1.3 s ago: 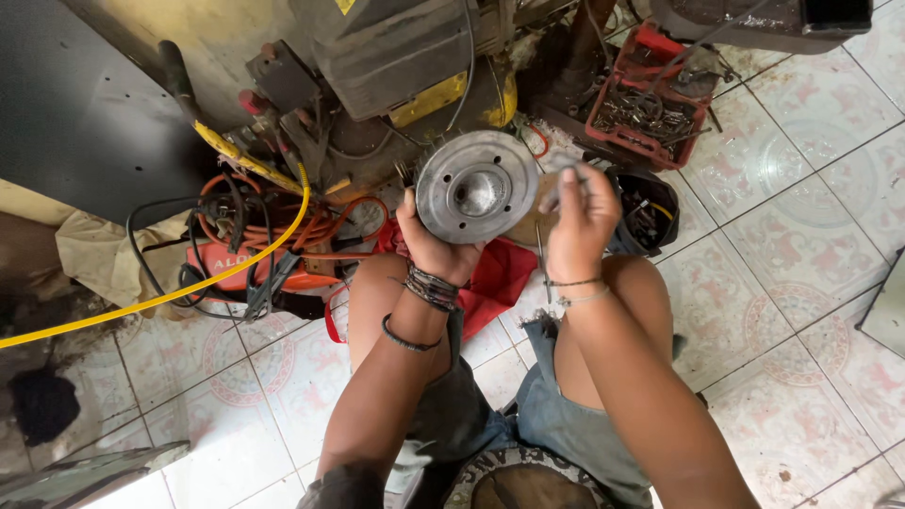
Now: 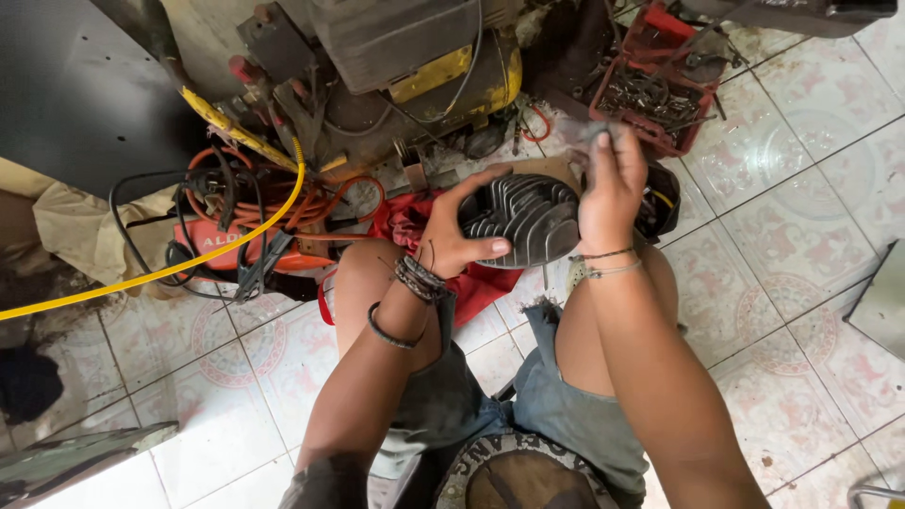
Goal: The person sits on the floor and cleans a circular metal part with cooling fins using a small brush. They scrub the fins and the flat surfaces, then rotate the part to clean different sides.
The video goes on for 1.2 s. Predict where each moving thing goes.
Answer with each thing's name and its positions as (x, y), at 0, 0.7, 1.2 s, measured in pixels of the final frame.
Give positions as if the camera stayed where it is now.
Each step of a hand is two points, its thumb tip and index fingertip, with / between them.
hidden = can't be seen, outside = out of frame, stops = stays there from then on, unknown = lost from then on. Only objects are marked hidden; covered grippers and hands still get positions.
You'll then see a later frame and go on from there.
round finned metal cylinder head: (520, 221) (469, 168) (473, 169)
small gray abrasive scrubber: (580, 134) (510, 188) (496, 187)
left hand: (507, 254)/(503, 170) (386, 172)/(447, 156) (403, 171)/(453, 161)
right hand: (602, 133)/(592, 136) (492, 199)/(470, 199) (489, 193)/(485, 199)

